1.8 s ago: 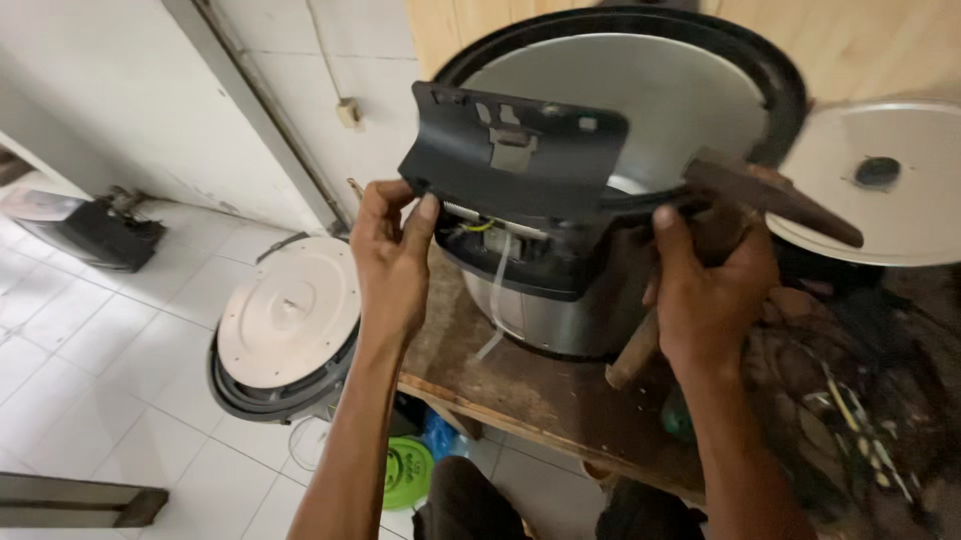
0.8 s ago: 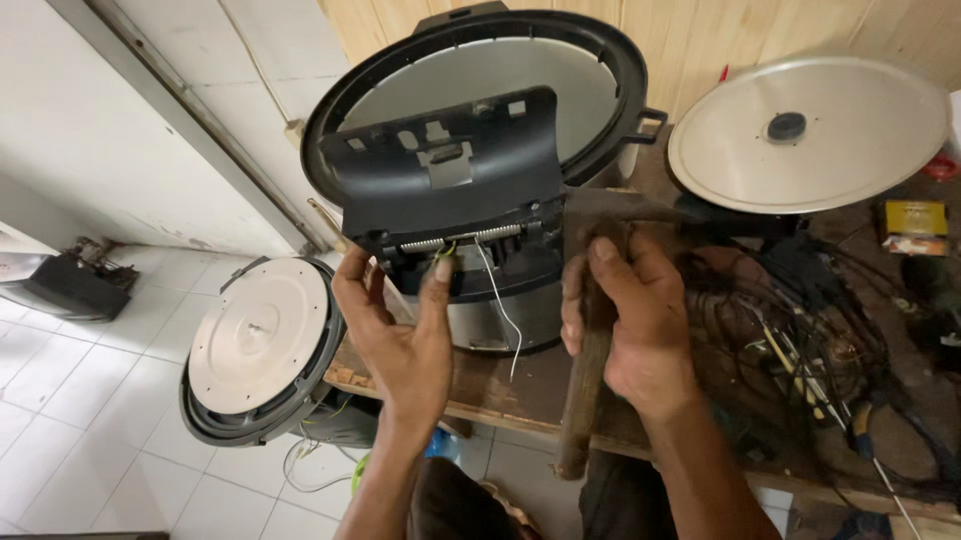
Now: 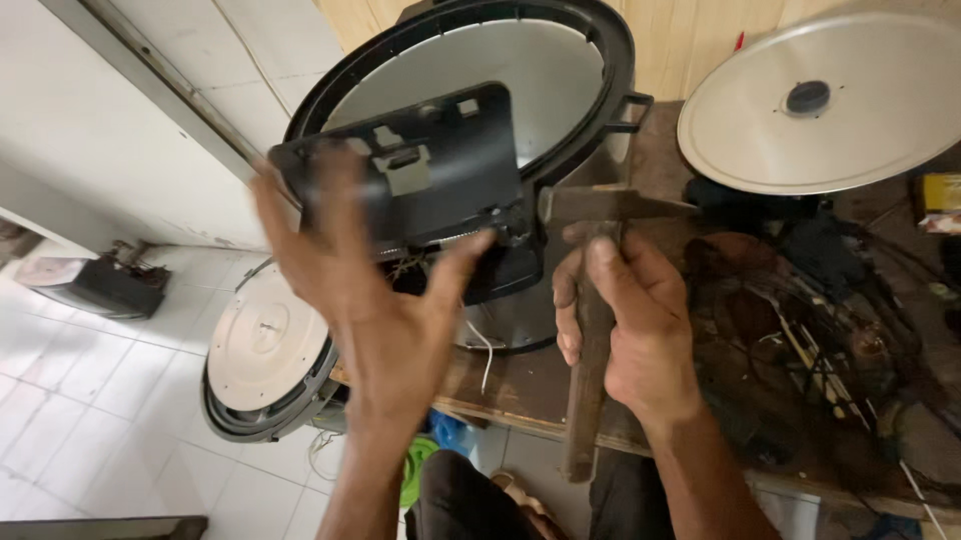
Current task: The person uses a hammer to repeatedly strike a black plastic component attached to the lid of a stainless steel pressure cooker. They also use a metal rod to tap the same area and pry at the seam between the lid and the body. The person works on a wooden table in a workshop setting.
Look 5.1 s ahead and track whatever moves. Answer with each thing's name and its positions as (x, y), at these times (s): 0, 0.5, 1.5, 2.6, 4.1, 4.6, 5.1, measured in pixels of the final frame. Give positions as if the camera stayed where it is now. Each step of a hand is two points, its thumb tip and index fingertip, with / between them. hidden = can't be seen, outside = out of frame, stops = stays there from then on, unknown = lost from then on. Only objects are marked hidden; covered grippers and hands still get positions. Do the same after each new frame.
stainless steel cooker body: (473, 177) (503, 167) (520, 171) (525, 178) (531, 176) (524, 175) (520, 180)
black plastic hinge flap: (408, 168) (429, 165) (438, 163) (436, 166) (438, 174) (427, 172) (424, 176)
wooden-handled hammer: (598, 300) (592, 286) (578, 296) (578, 289) (621, 276) (613, 271) (630, 270)
left hand: (489, 246)/(345, 157) (504, 246)/(298, 263) (504, 250)/(305, 253) (505, 251)/(315, 247) (418, 283)/(352, 277) (417, 279)/(350, 276) (417, 280)/(343, 276)
right hand: (600, 257)/(569, 259) (596, 244)/(567, 250) (584, 260)/(567, 261) (569, 255)/(555, 271) (602, 276)/(597, 255) (598, 271)/(597, 272) (619, 264)/(622, 233)

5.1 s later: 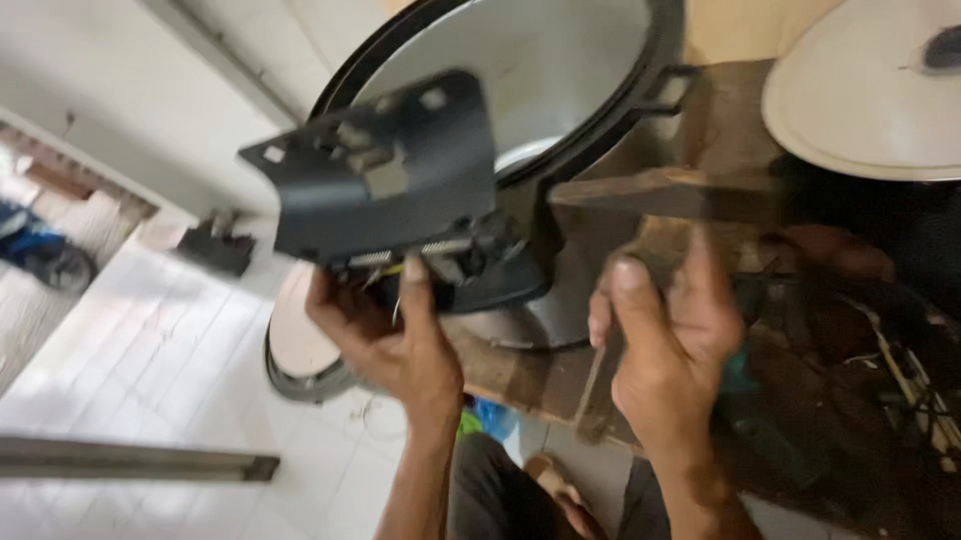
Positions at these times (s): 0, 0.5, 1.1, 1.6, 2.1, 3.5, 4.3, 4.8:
stainless steel cooker body: (518, 165) (469, 183) (338, 260) (293, 258) (340, 235) (378, 219) stops
black plastic hinge flap: (380, 168) (363, 175) (311, 213) (311, 205) (285, 207) (299, 231) (241, 312) (273, 271)
wooden-handled hammer: (643, 278) (680, 366) (700, 329) (709, 336) (623, 308) (522, 133) (461, 268) (499, 202)
left hand: (404, 275)/(331, 268) (397, 291)/(326, 267) (313, 391)/(281, 336) (321, 354)/(276, 308) (361, 288)/(301, 247) (291, 272)/(265, 194) (311, 320)/(287, 262) (298, 293)/(242, 222)
right hand: (628, 269)/(637, 230) (669, 324)/(684, 301) (680, 319)/(710, 281) (689, 317)/(753, 256) (611, 265)/(654, 249) (440, 145)/(464, 145) (420, 289)/(382, 260) (419, 182)/(370, 106)

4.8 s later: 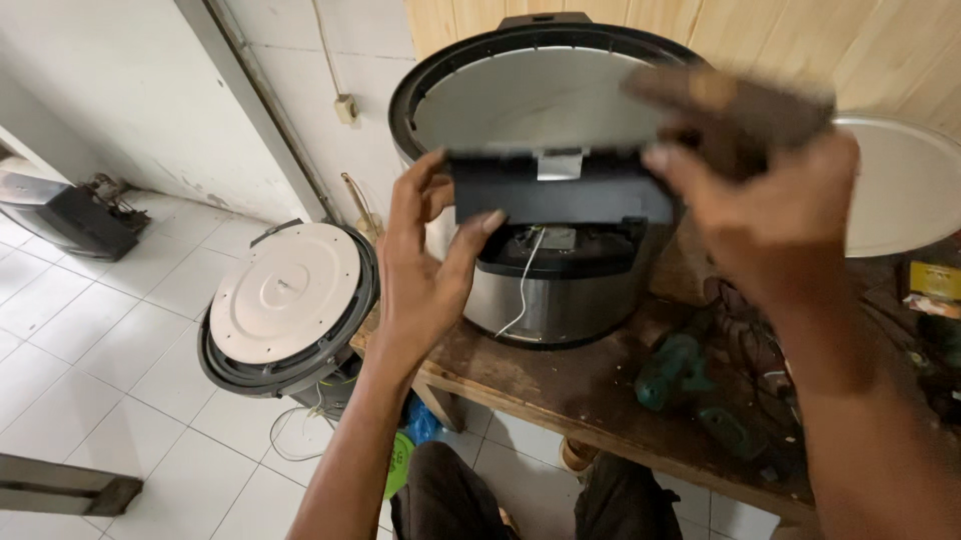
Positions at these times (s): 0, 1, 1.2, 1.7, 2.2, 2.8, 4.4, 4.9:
black plastic hinge flap: (559, 186) (558, 146) (558, 148) (561, 181) (562, 203) (567, 232) (550, 143) (550, 143)
wooden-handled hammer: (728, 172) (700, 130) (700, 127) (727, 160) (737, 210) (742, 260) (727, 274) (628, 382)
left hand: (497, 223)/(448, 157) (488, 199)/(487, 164) (486, 211)/(495, 197) (500, 232)/(496, 196) (508, 247)/(495, 200) (510, 256)/(492, 195) (487, 247)/(466, 199) unknown
right hand: (642, 154)/(651, 91) (632, 115)/(643, 107) (633, 116)/(639, 95) (659, 155)/(671, 130) (672, 216)/(685, 176) (669, 253)/(676, 212) (766, 211)/(717, 226) (625, 366)/(647, 309)

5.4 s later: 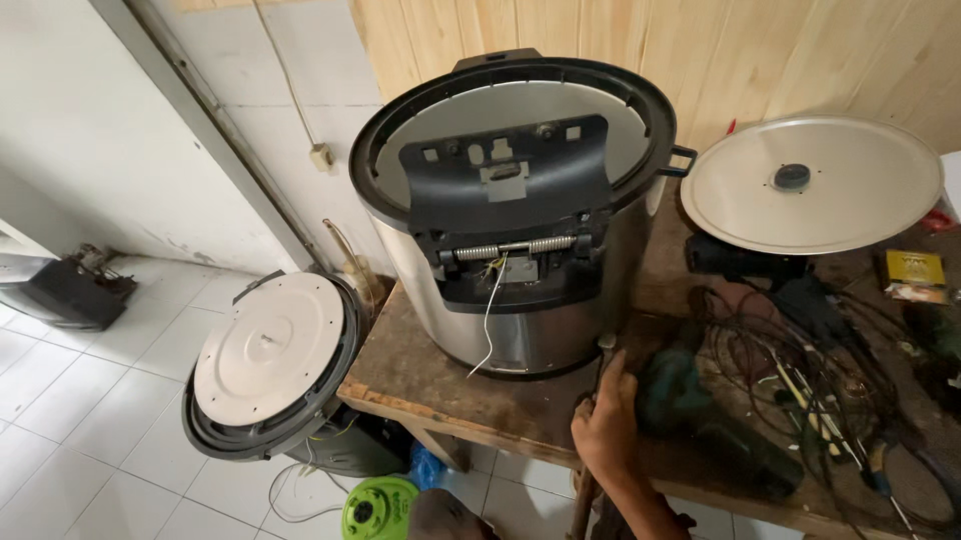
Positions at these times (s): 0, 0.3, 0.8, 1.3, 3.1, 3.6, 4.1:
stainless steel cooker body: (510, 216) (510, 216) (521, 204) (489, 193) (331, 223) (465, 210) (500, 208)
black plastic hinge flap: (505, 177) (505, 177) (459, 179) (392, 180) (217, 242) (353, 221) (405, 201)
wooden-handled hammer: (596, 420) (597, 423) (612, 452) (607, 414) (596, 418) stops
right hand: (590, 406)/(623, 361) (586, 430)/(598, 373) (580, 426)/(570, 392) (663, 467)/(645, 428) (619, 291)/(622, 298) unknown

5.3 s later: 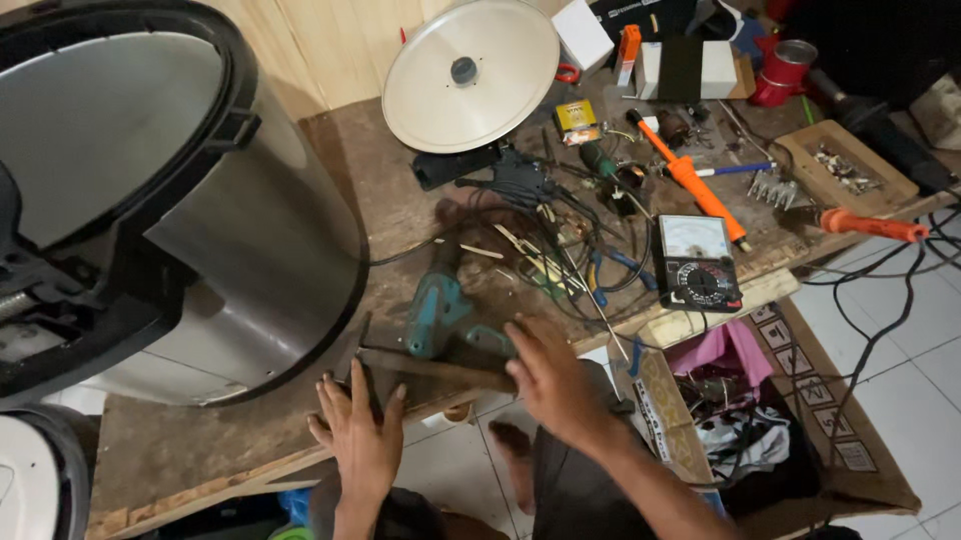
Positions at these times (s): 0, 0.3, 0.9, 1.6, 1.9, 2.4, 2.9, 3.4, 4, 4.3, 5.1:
black plastic hinge flap: (7, 240) (7, 240) (7, 240) (7, 240) (7, 240) (7, 240) (7, 240) (7, 240) (7, 240) outside outside
thin metal rod: hidden hidden hidden hidden hidden hidden (546, 274) (572, 254) (287, 212) (212, 205) (174, 214)
left hand: (402, 400)/(355, 368) (405, 393)/(361, 362) (465, 374)/(375, 352) (443, 401)/(385, 366) (440, 432)/(393, 385) (429, 458)/(386, 404) (415, 456)/(389, 404) (411, 438)/(383, 385) (66, 267)/outside (93, 274)/outside (91, 282)/outside
right hand: (522, 368)/(514, 329) (572, 298)/(578, 279) (533, 305)/(529, 282) (540, 304)/(542, 271) (525, 304)/(530, 282) (524, 300)/(531, 265) (553, 281)/(554, 264) (555, 266)/(549, 243) (322, 227)/(298, 210) (259, 197)/(241, 187) (228, 198)/(221, 188)

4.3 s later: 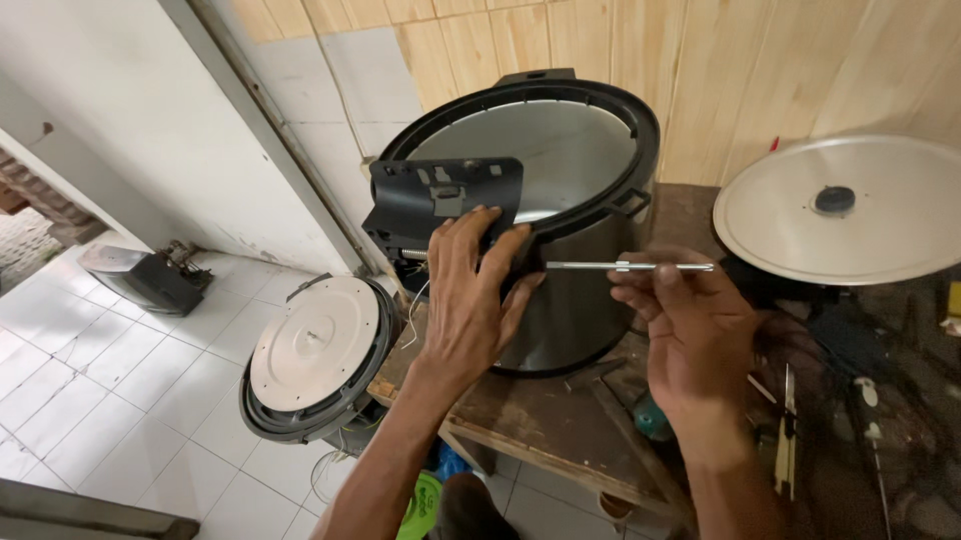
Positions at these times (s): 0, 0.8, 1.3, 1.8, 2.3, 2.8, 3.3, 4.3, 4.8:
thin metal rod: (628, 267) (595, 259) (544, 302) (602, 280) (599, 270) (606, 269) (604, 269) (608, 265) (611, 265)
left hand: (542, 279)/(524, 235) (541, 284)/(503, 223) (537, 280)/(506, 229) (549, 279)/(517, 231) (551, 275)/(538, 249) (563, 270)/(552, 262) (562, 270)/(549, 262) (570, 265)/(567, 266) (565, 262)/(568, 260)
right hand: (666, 278)/(655, 264) (638, 266)/(635, 255) (561, 334)/(555, 314) (617, 292)/(614, 277) (627, 281)/(614, 268) (627, 280)/(614, 266) (626, 279)/(613, 265) (654, 336)/(670, 325) (609, 431)/(624, 434)

